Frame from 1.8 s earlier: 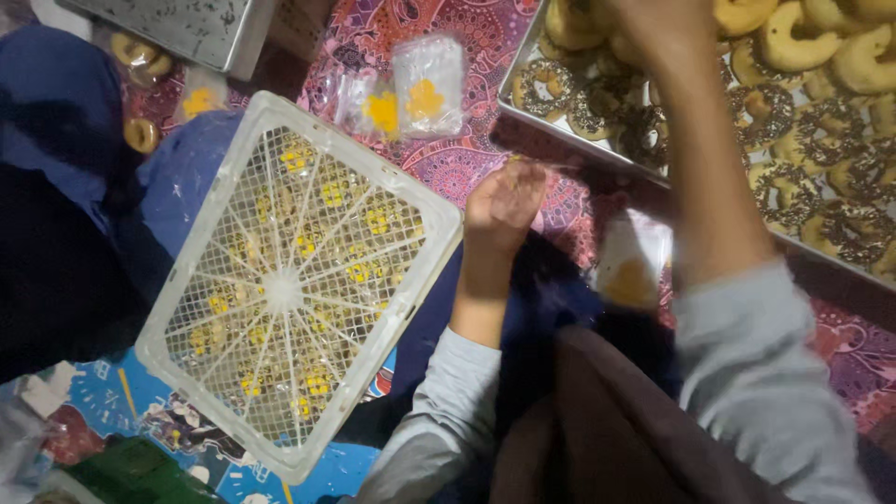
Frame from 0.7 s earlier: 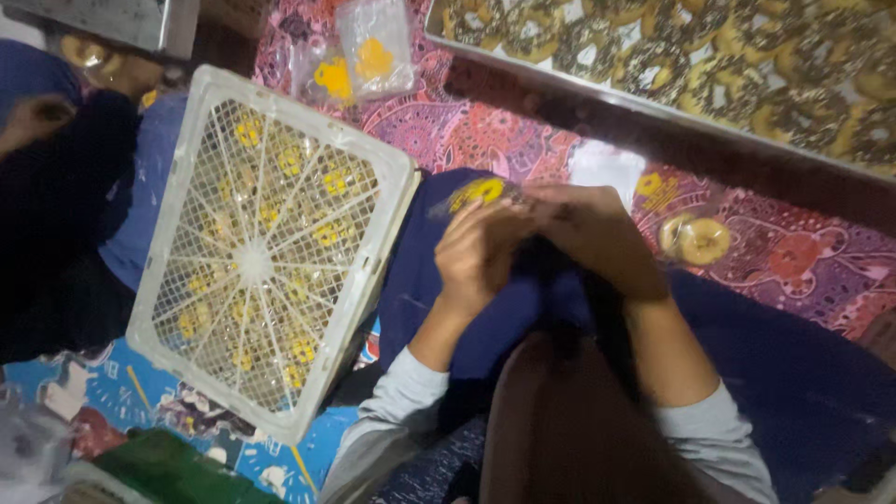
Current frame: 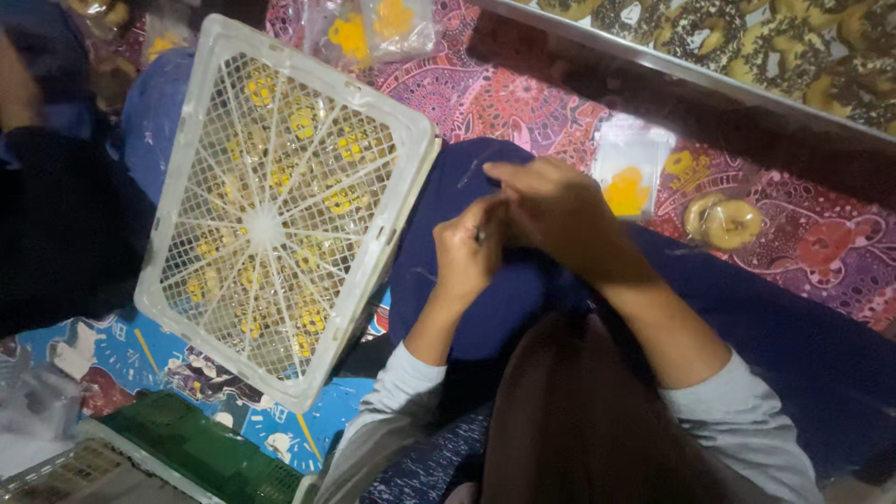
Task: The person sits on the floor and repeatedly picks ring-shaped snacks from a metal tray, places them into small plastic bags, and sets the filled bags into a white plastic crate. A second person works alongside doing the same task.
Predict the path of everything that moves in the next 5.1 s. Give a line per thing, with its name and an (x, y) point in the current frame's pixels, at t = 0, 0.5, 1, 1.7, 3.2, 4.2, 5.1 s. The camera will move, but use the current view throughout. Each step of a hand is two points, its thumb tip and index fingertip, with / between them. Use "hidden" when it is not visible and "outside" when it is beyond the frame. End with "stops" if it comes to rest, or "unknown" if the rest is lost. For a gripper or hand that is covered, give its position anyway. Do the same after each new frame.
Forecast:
bagged ring snack: (724, 221) (724, 221) (724, 221) (763, 186) hidden hidden hidden
clear plastic bag with yellow logo: (493, 224) (507, 233) (534, 199) (757, 170) hidden hidden hidden
sprinkled ring snack: (511, 237) (508, 236) (532, 200) (757, 170) hidden hidden hidden
clear plastic bag with yellow logo: hidden hidden hidden hidden hidden (719, 202) (709, 50)
left hand: (491, 209)/(501, 195) (471, 193)/(484, 187) (515, 201)/(503, 218) (717, 193)/(720, 175) (654, 110)/(651, 107) (725, 184)/(740, 164) (685, 137)/(675, 90)
right hand: (515, 188)/(506, 167) (531, 213)/(519, 206) (567, 212)/(563, 218) (761, 184)/(776, 162) (864, 223)/(868, 209) (779, 150)/(779, 121) (706, 136)/(740, 64)

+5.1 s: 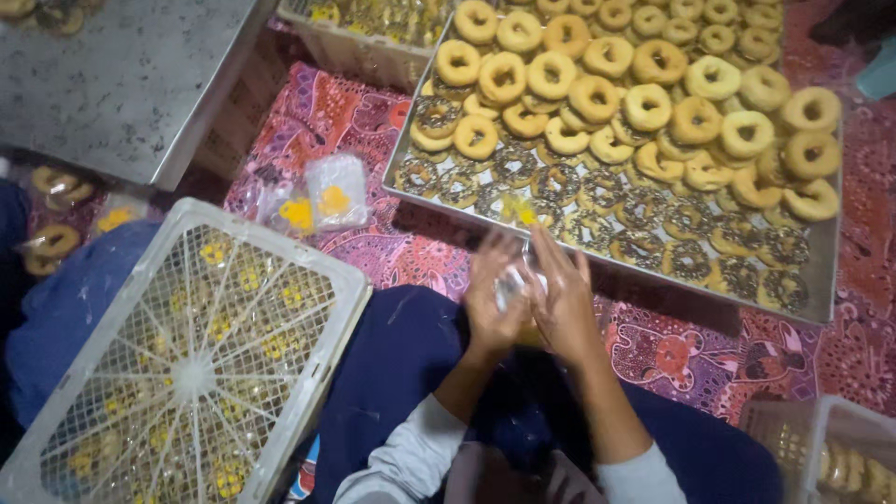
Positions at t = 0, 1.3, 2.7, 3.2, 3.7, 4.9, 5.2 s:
clear plastic bag with yellow logo: (515, 231) (467, 203) (428, 342) (443, 336) (412, 380) hidden hidden
sprinkled ring snack: hidden (485, 228) (434, 352) (445, 341) (415, 387) hidden hidden
clear plastic bag with yellow logo: hidden hidden hidden hidden hidden (526, 312) (533, 285)
left hand: (516, 280)/(501, 252) (472, 228)/(485, 205) (408, 351)/(398, 331) (418, 335)/(423, 337) (393, 359)/(398, 362) (518, 302)/(524, 293) (526, 283)/(516, 253)
right hand: (530, 280)/(534, 238) (478, 259)/(494, 214) (444, 369)/(439, 335) (468, 315)/(444, 310) (442, 341)/(427, 344) (571, 303)/(581, 297) (547, 287)/(545, 281)

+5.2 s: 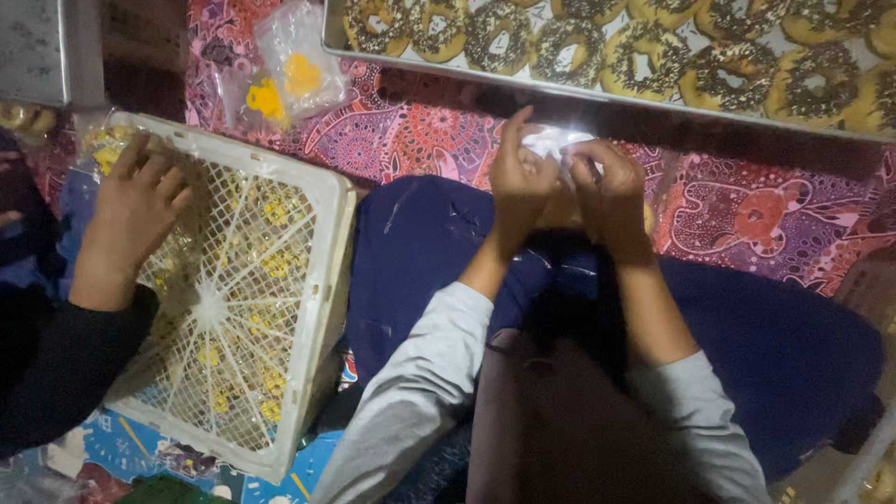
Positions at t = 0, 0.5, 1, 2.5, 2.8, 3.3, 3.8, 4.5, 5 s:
clear plastic bag with yellow logo: (557, 157) (449, 139) (364, 130) (419, 322) (403, 326) (421, 295) (399, 301) (564, 217) hidden
sprinkled ring snack: hidden hidden hidden hidden (406, 336) (422, 300) (400, 305) (564, 217) hidden
left hand: (548, 153)/(530, 112) (451, 153)/(448, 127) (325, 127)/(350, 114) (422, 290)/(431, 277) (386, 301)/(390, 283) (381, 270)/(396, 263) (359, 260)/(376, 264) (529, 227)/(529, 225) (562, 180)/(566, 170)
right hand: (576, 157)/(575, 148) (477, 187)/(470, 169) outside (418, 312)/(400, 289) (464, 271)/(464, 248) (444, 260)/(435, 258) (419, 264)/(418, 260) (569, 226)/(570, 216) (600, 175)/(619, 160)

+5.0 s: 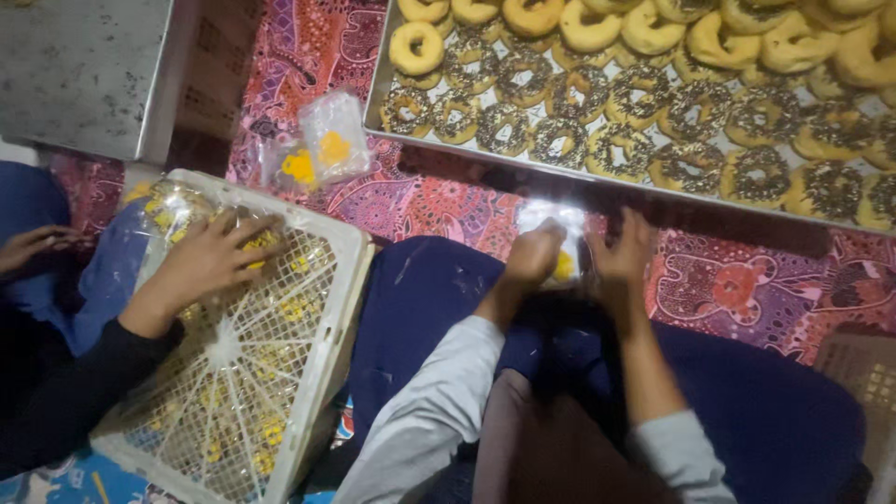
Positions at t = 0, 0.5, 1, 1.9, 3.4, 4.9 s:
clear plastic bag with yellow logo: (557, 252) (547, 258) (461, 208) (452, 220) (437, 317) (608, 259)
sprinkled ring snack: hidden hidden hidden (466, 232) (438, 324) (605, 257)
left hand: (557, 239)/(560, 231) (532, 227)/(532, 220) (423, 195)/(421, 190) (414, 212)/(432, 183) (405, 340)/(408, 316) (599, 259)/(606, 250)
right hand: (589, 234)/(606, 222) (559, 247)/(557, 225) (487, 161)/(495, 175) (469, 256)/(464, 212) (456, 346)/(450, 297) (680, 238)/(663, 241)

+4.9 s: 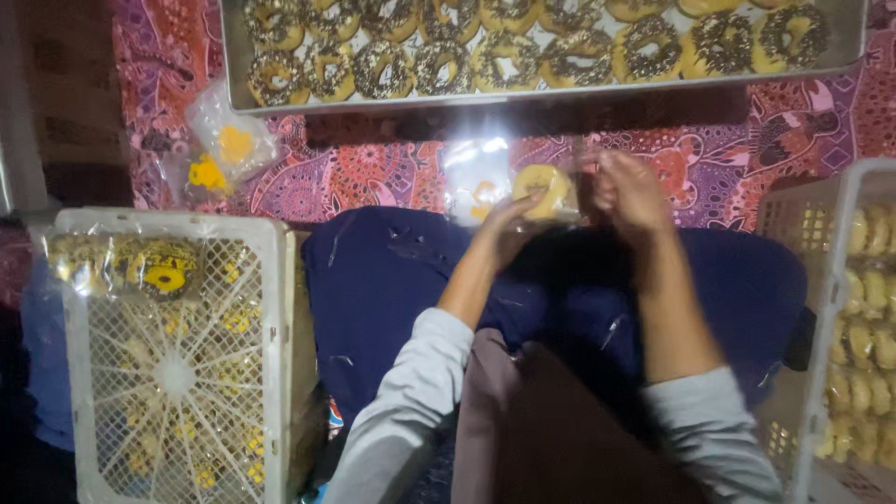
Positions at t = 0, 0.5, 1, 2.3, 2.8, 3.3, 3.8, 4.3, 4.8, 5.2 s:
clear plastic bag with yellow logo: (546, 193) (785, 235) (871, 208) (870, 244) stops
sprinkled ring snack: (542, 192) (785, 238) (872, 211) (870, 248) stops
clear plastic bag with yellow logo: hidden hidden hidden (408, 173) (400, 173) (408, 175) (376, 179) (407, 172) (409, 279) (381, 318)
sprinkled ring snack: hidden hidden (441, 70) (488, 58) (458, 53) (478, 182) (443, 156) (455, 153) (437, 249) (420, 287)
left hand: (533, 195)/(541, 184) (717, 284)/(741, 246) (463, 167)/(464, 164) (379, 158)/(390, 156) (368, 167)/(390, 162) (365, 175)/(373, 149) (419, 180)/(444, 156) (425, 208)/(434, 171) (396, 288)/(396, 278) (370, 291)/(373, 279)
right hand: (604, 154)/(589, 162) (811, 230)/(787, 207) (852, 199)/outside (445, 106)/(438, 63) (420, 93)/(384, 37) (427, 218)/(428, 174) (420, 207)/(404, 169) (430, 203)/(426, 166) (429, 281)/(417, 260) (374, 324)/(357, 312)

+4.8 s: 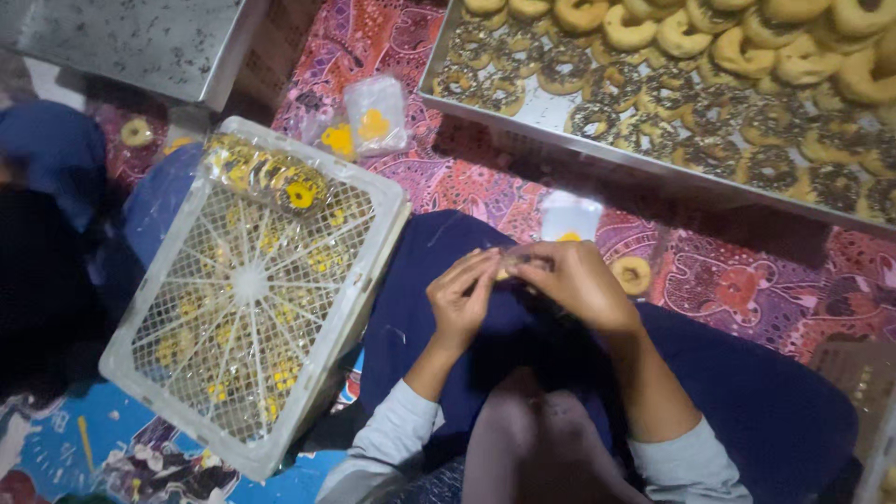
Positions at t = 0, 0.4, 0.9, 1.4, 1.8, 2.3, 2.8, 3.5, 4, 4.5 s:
clear plastic bag with yellow logo: (630, 274) (630, 274) (630, 274) (630, 274) (630, 274) (630, 274) (616, 267) (707, 317) hidden hidden
sprinkled ring snack: (630, 274) (630, 274) (630, 274) (630, 274) (630, 274) (630, 274) (616, 267) (707, 317) hidden hidden
clear plastic bag with yellow logo: (507, 263) (460, 290) (452, 275) (475, 290) (493, 276) (486, 267) (622, 254) (741, 297) outside outside
sprinkled ring snack: (504, 269) (468, 298) (460, 286) (473, 300) (485, 288) (478, 270) (618, 257) (731, 300) outside outside
left hand: (493, 266)/(497, 258) (455, 268)/(459, 259) (429, 257)/(434, 246) (441, 271)/(447, 271) (460, 281)/(463, 268) (460, 269)/(456, 280) (629, 251)/(604, 250) (725, 334)/(753, 300) (559, 206)/(557, 200) (616, 212)/(622, 211)
right hand: (526, 271)/(518, 251) (470, 284)/(461, 267) (529, 251)/(527, 239) (494, 256)/(477, 261) (505, 246)/(504, 267) (518, 273)/(518, 279) (638, 246)/(639, 254) (738, 312)/(700, 305) outside (803, 323)/(834, 296)

